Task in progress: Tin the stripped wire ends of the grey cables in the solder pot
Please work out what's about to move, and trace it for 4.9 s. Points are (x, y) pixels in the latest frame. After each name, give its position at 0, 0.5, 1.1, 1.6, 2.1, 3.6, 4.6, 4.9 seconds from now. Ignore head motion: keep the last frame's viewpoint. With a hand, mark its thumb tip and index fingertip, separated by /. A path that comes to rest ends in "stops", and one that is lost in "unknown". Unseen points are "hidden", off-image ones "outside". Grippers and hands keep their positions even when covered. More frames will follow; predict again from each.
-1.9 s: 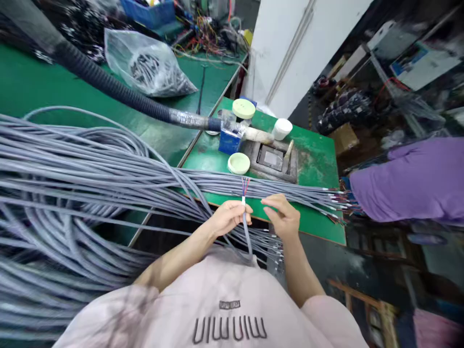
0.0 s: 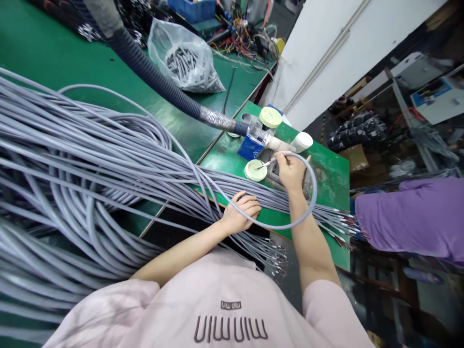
grey cable with stripped wire ends: (312, 205) (311, 203) (324, 197) (316, 193) (348, 242) (279, 253) (283, 261) (289, 255)
left hand: (257, 213)/(263, 211) (257, 213)/(262, 211) (256, 213)/(263, 211) (256, 213)/(262, 211) (258, 258)/(261, 261) (277, 232)/(273, 230) (276, 219)/(269, 220) (274, 215)/(268, 215)
right hand: (279, 153)/(274, 157) (279, 151)/(274, 155) (314, 156)/(308, 162) (308, 156)/(304, 161) (336, 190)/(328, 187) (277, 247)/(272, 249) (273, 226)/(270, 214) (278, 211)/(275, 215)

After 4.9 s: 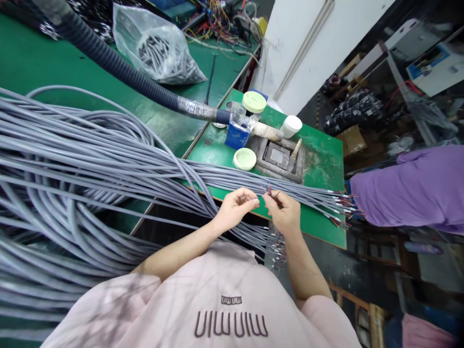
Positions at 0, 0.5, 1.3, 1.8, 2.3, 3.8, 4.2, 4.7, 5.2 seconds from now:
grey cable with stripped wire ends: (278, 237) (275, 215) (287, 207) (286, 206) (280, 224) (276, 251) (276, 249) (278, 249) (296, 262)
left hand: (260, 200)/(256, 201) (251, 194)/(250, 196) (250, 193)/(249, 195) (250, 193)/(250, 195) (254, 196)/(254, 195) (269, 200)/(267, 214) (269, 202)/(265, 218) (268, 200)/(267, 213) (262, 199)/(264, 197)
right hand: (265, 195)/(263, 200) (253, 156)/(256, 163) (284, 153)/(285, 159) (283, 156)/(284, 160) (263, 182)/(265, 172) (261, 210)/(269, 193) (263, 211)/(270, 193) (265, 210)/(269, 200) (298, 228)/(304, 243)

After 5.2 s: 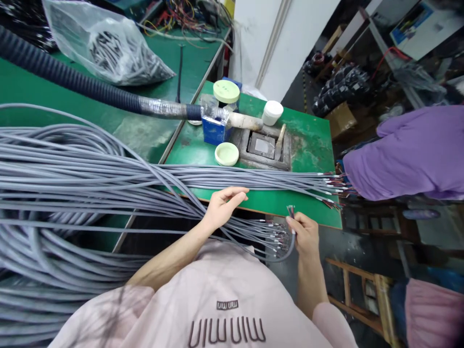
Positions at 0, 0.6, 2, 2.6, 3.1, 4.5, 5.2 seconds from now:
grey cable with stripped wire ends: (289, 251) (267, 251) hidden hidden hidden hidden hidden
grey cable with stripped wire ends: hidden hidden (264, 247) (265, 248) (262, 250) (268, 212) (265, 203)
left hand: (245, 194)/(248, 192) (243, 177)/(241, 175) (265, 209)/(256, 216) (253, 195)/(251, 195) (254, 192)/(250, 191) (228, 185)/(229, 183) (230, 189)/(230, 191)
right hand: (288, 217)/(297, 231) (266, 234)/(267, 241) (261, 223)/(254, 223) (263, 217)/(254, 217) (255, 219)/(249, 213) (246, 163)/(249, 172) (230, 151)/(233, 153)

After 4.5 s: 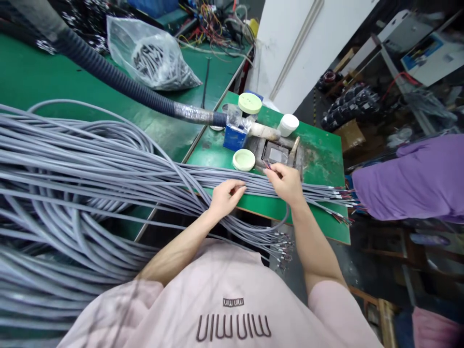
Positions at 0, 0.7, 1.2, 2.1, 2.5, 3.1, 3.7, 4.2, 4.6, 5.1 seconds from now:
grey cable with stripped wire ends: (284, 218) (277, 210) (292, 200) (295, 199) (278, 209) (289, 200) (289, 197) (291, 205) (280, 203) (283, 215)
left hand: (246, 188)/(246, 187) (246, 193)/(245, 195) (246, 192)/(245, 194) (245, 191)/(245, 194) (246, 193)/(245, 195) (246, 193)/(245, 195) (246, 192)/(245, 194) (245, 191)/(244, 193) (273, 208)/(271, 198) (273, 203)/(271, 202)
right hand: (266, 170)/(267, 178) (247, 157)/(250, 160) (281, 151)/(282, 155) (284, 149)/(285, 155) (250, 154)/(253, 159) (270, 149)/(272, 155) (283, 153)/(284, 156) (289, 157)/(288, 165) (279, 197)/(275, 204) (281, 212)/(274, 207)

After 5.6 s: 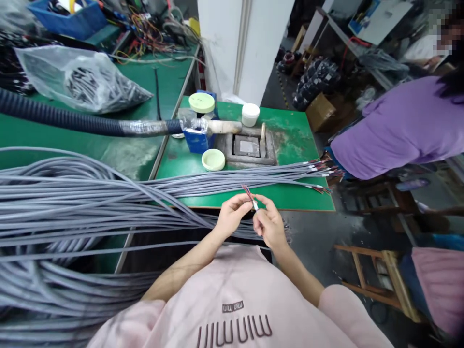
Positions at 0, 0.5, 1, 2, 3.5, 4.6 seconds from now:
grey cable with stripped wire ends: (258, 220) (265, 243) (264, 246) (259, 242) (249, 227) (249, 226)
left hand: (254, 203)/(255, 199) (264, 222)/(260, 228) (261, 230)/(259, 228) (254, 226)/(253, 225) (245, 209)/(240, 206) (242, 204)/(239, 202)
right hand: (257, 210)/(256, 199) (264, 213)/(266, 220) (270, 205)/(266, 210) (259, 206)/(258, 208) (254, 201)/(254, 203) (255, 199)/(254, 199)

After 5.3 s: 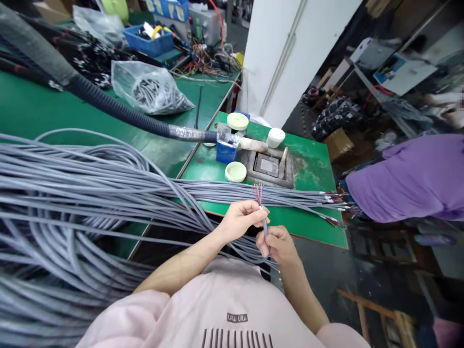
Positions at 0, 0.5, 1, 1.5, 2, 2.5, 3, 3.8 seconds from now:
grey cable with stripped wire ends: (265, 234) (264, 242) (268, 239) (307, 213) (269, 200) (264, 200) (273, 195) (278, 185)
left hand: (269, 212)/(264, 217) (264, 213)/(266, 214) (241, 206)/(251, 201) (254, 225)/(259, 221) (252, 221)/(257, 217) stops
right hand: (266, 236)/(258, 244) (264, 233)/(257, 242) (261, 212)/(254, 204) (302, 162)/(294, 157) (249, 152)/(246, 155) (240, 152)/(240, 156) (256, 148)/(255, 152) (281, 150)/(278, 154)

